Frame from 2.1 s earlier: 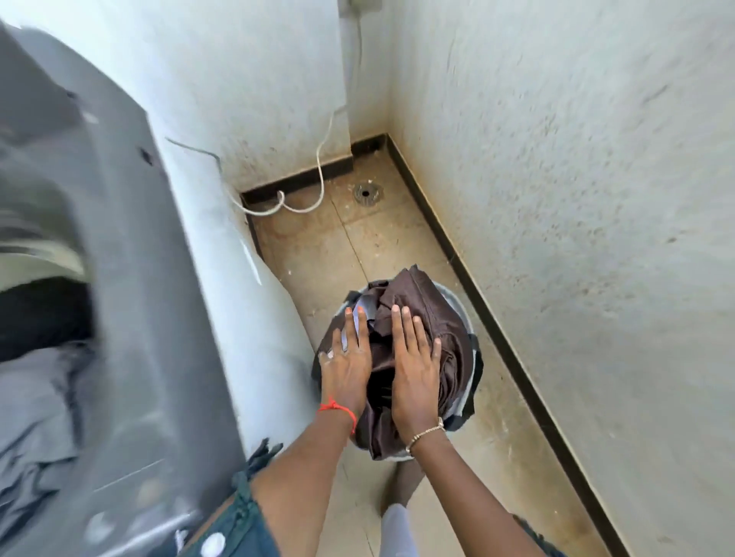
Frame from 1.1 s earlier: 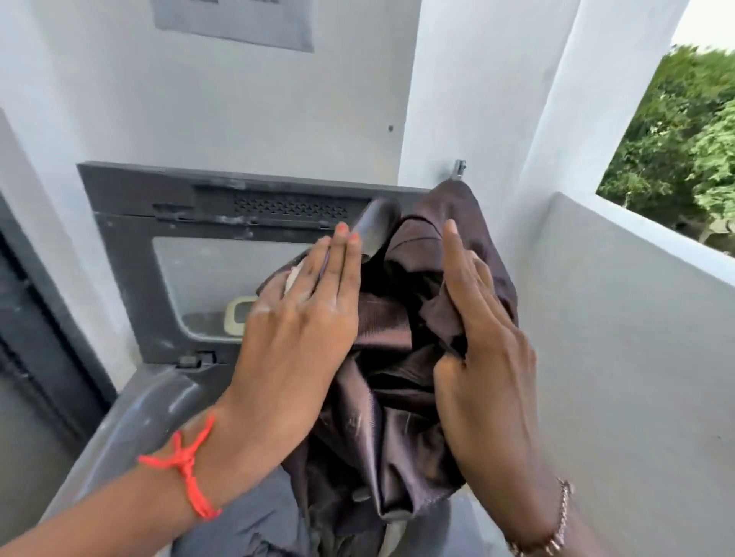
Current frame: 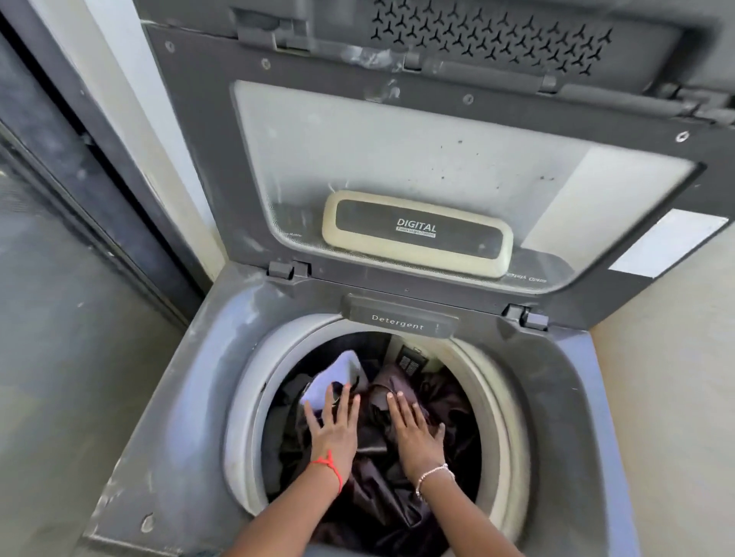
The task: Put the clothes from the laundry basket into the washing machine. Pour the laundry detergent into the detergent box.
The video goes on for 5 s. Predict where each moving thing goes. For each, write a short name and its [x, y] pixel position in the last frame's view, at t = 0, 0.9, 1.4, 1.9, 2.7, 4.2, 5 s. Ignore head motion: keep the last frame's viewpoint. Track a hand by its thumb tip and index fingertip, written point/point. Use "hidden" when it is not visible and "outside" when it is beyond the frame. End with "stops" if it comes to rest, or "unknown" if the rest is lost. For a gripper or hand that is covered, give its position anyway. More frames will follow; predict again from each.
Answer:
dark brown satin garment: [379, 454] [390, 475] stops
left hand: [335, 430]/[355, 402] [376, 315]/[382, 327] [384, 300]/[382, 316] [368, 312]/[376, 308] [365, 327]/[369, 314] outside unknown
right hand: [408, 432]/[395, 390] [423, 333]/[415, 331] [415, 313]/[416, 317] [416, 320]/[418, 326] [414, 338]/[417, 338] outside unknown

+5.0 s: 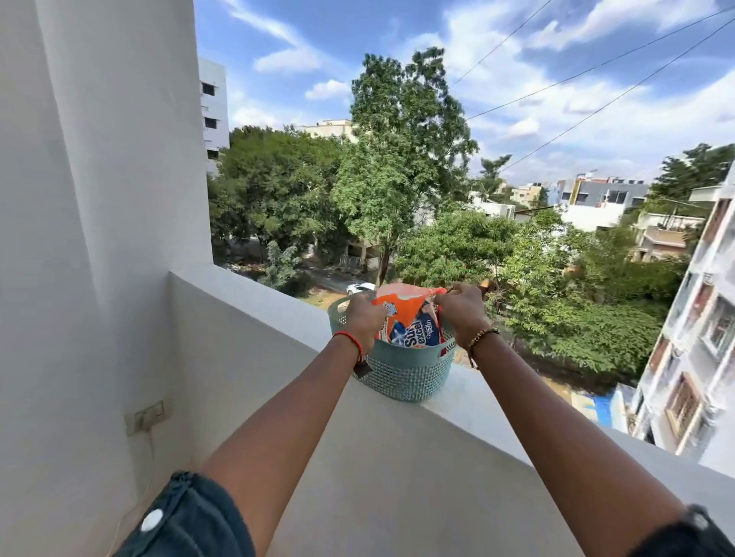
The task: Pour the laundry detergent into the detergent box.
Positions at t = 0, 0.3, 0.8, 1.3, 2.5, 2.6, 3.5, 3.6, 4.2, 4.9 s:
orange Surf Excel detergent packet: [410, 320] [409, 322] [390, 282] outside hidden hidden hidden hidden hidden hidden
left hand: [381, 317]/[380, 307] [365, 313]/[365, 309] [339, 265]/[341, 263] outside unknown
right hand: [435, 302]/[447, 290] [435, 312]/[437, 302] [437, 248]/[440, 244] [193, 303]/[184, 307] unknown

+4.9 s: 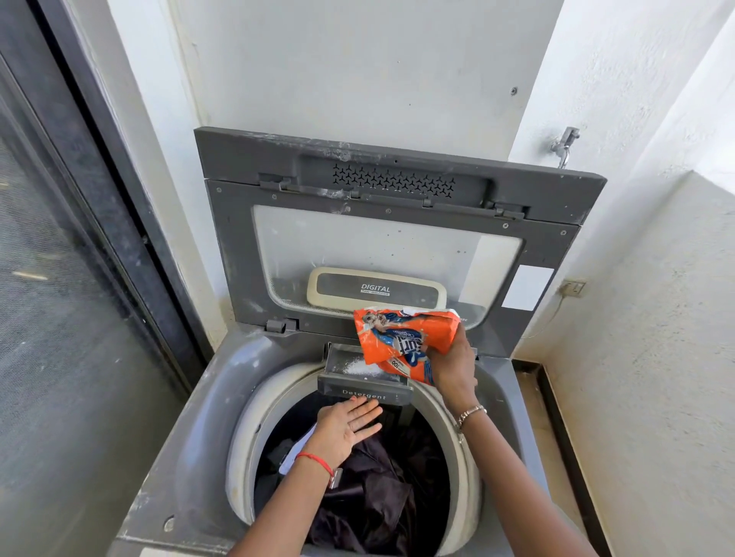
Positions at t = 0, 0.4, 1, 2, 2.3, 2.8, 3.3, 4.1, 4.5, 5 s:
orange Surf Excel detergent packet: [404, 342] [412, 347] [479, 338] outside outside outside outside hidden hidden hidden
left hand: [351, 408]/[368, 408] [361, 404]/[374, 409] [439, 363]/[445, 355] outside outside outside outside [442, 355]/[430, 337] [346, 374]/[300, 372] [342, 369]/[326, 367]
right hand: [434, 345]/[443, 321] [443, 353]/[447, 328] [474, 356]/[460, 347] outside outside outside outside [494, 379]/[510, 361] [411, 394]/[426, 391] [411, 389]/[409, 380]

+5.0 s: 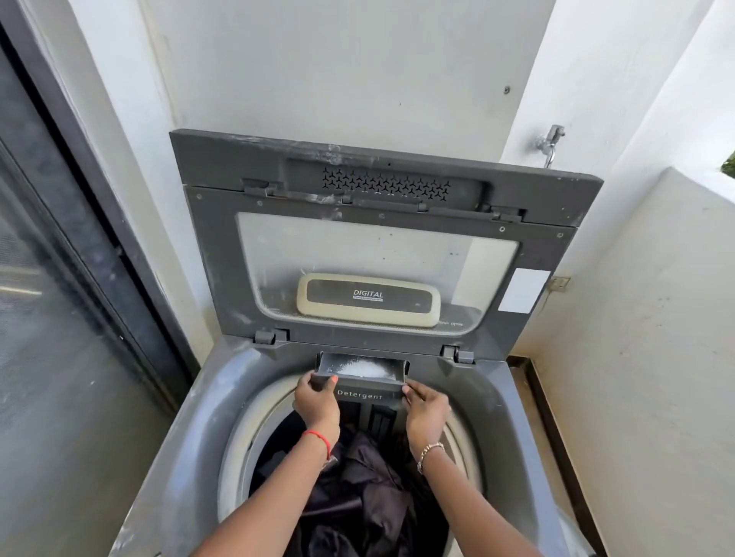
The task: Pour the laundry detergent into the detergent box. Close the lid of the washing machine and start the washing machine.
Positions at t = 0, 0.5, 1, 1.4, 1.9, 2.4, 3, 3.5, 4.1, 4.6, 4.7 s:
grey detergent drawer: [359, 389] [362, 374] stops
folding washing machine lid with window: [377, 243] [377, 243] [377, 243] [377, 243] [377, 243] [379, 249] [385, 265] [375, 349] [356, 445] [355, 466] [354, 468]
left hand: [336, 379]/[319, 377] [341, 362]/[336, 367] [349, 358]/[336, 364] [354, 351]/[334, 367] [383, 255]/[313, 223] [395, 190]/[363, 125] [384, 214]/[364, 163] [347, 395]/[349, 337] outside/[350, 507] outside/[356, 549] outside/[355, 548]
right hand: [408, 397]/[405, 388] [409, 374]/[408, 373] [408, 366]/[410, 374] [407, 364]/[415, 378] [422, 258]/[416, 261] [416, 165]/[427, 145] [416, 185]/[431, 183] [391, 377]/[388, 326] outside/[355, 502] outside/[345, 495] outside/[346, 493]

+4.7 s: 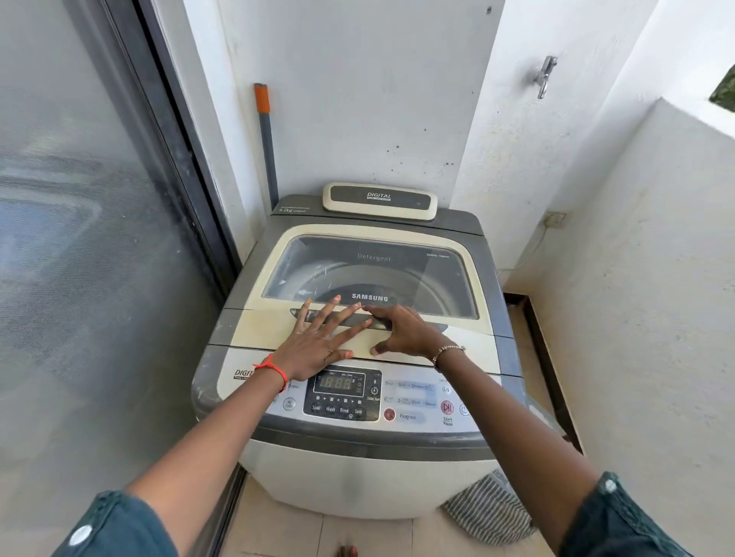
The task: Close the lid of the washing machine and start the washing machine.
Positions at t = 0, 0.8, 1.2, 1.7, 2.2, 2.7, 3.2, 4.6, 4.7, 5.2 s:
left hand: [355, 353]/[370, 318] [364, 353]/[354, 301] [363, 350]/[356, 301] [351, 336]/[354, 299] [348, 340]/[348, 300] [349, 341]/[347, 300] [348, 344]/[350, 302] [342, 339]/[347, 301] stops
right hand: [369, 353]/[363, 307] [370, 351]/[381, 308] [372, 348]/[382, 302] [410, 366]/[430, 314] [463, 408]/[474, 351] [463, 407]/[475, 349] [463, 409]/[471, 352] [386, 392]/[438, 342] [351, 401]/[406, 340] [327, 400]/[383, 339]

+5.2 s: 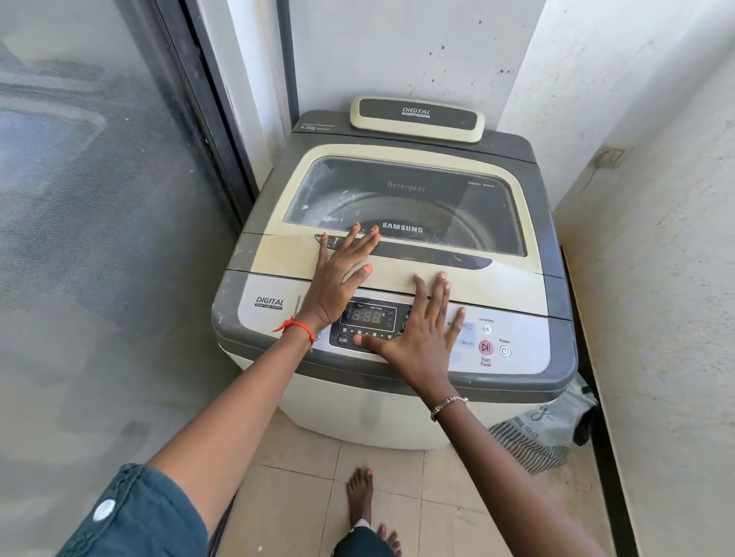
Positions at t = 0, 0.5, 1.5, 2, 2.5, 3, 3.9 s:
left hand: [372, 262]/[378, 229] [371, 263]/[381, 238] [362, 268]/[390, 269] [361, 268]/[388, 266] [362, 269]/[387, 266] [372, 279]/[385, 257] [384, 289]/[384, 244]
right hand: [354, 333]/[418, 272] [356, 332]/[414, 270] [396, 282]/[385, 267] [396, 285]/[386, 271] [395, 284]/[385, 267] [394, 288]/[389, 255] [478, 325]/[503, 286]

